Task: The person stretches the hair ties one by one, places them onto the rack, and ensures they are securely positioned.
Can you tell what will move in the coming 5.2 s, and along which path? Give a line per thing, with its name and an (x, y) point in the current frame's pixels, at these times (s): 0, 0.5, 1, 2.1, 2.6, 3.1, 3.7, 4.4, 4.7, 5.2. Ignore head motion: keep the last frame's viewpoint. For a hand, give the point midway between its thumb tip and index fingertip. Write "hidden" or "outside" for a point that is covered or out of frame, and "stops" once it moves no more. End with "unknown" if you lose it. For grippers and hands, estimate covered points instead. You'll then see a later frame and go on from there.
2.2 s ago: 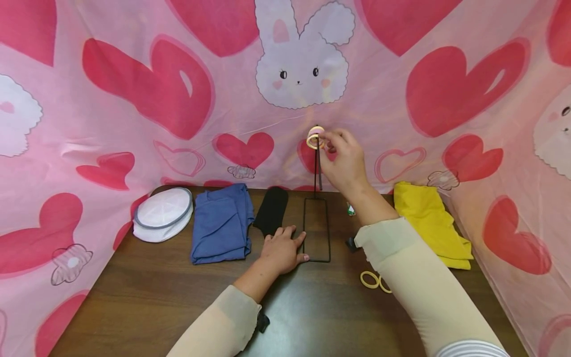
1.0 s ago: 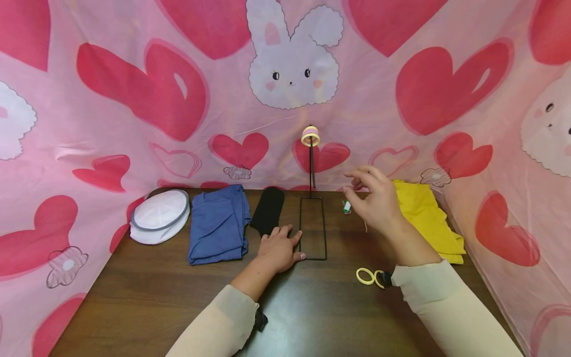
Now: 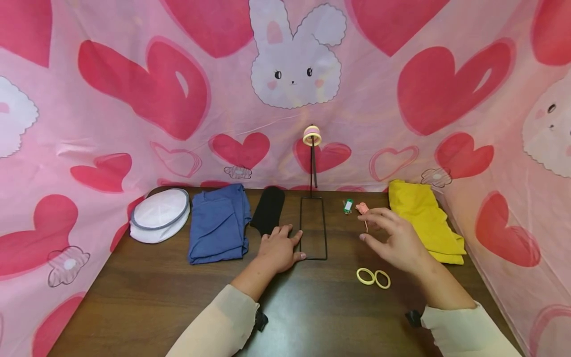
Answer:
yellow hair tie: (366, 276) (366, 276) (366, 276) (359, 267) (348, 254) (333, 241) (324, 219) (320, 198) (321, 189) (321, 178)
right hand: (363, 230) (365, 253) (366, 275) (359, 270) (348, 258) (335, 245) (324, 223) (321, 200) (322, 189) (321, 180)

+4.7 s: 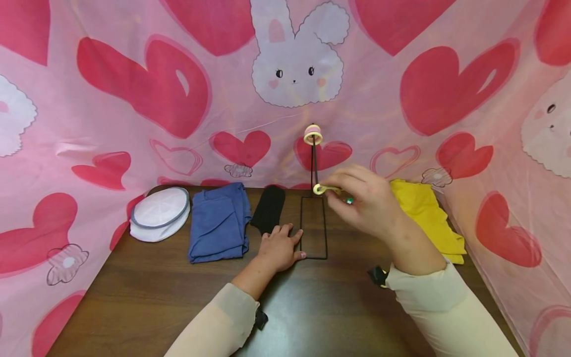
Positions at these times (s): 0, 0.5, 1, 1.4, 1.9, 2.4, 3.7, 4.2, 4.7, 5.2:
yellow hair tie: (323, 188) (322, 178) (321, 162) (320, 151) (318, 146) (313, 143) stops
right hand: (324, 189) (323, 180) (321, 164) (319, 152) (317, 143) (324, 151) (354, 210) (361, 238) (371, 259) (378, 278)

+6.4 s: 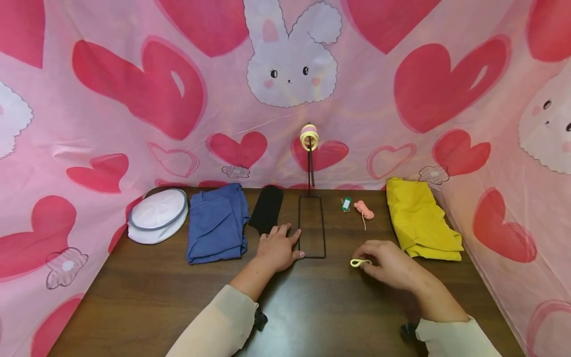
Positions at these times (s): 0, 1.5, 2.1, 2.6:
yellow hair tie: (360, 263) (329, 202) (320, 188) hidden
right hand: (360, 265) (330, 205) (321, 191) unknown

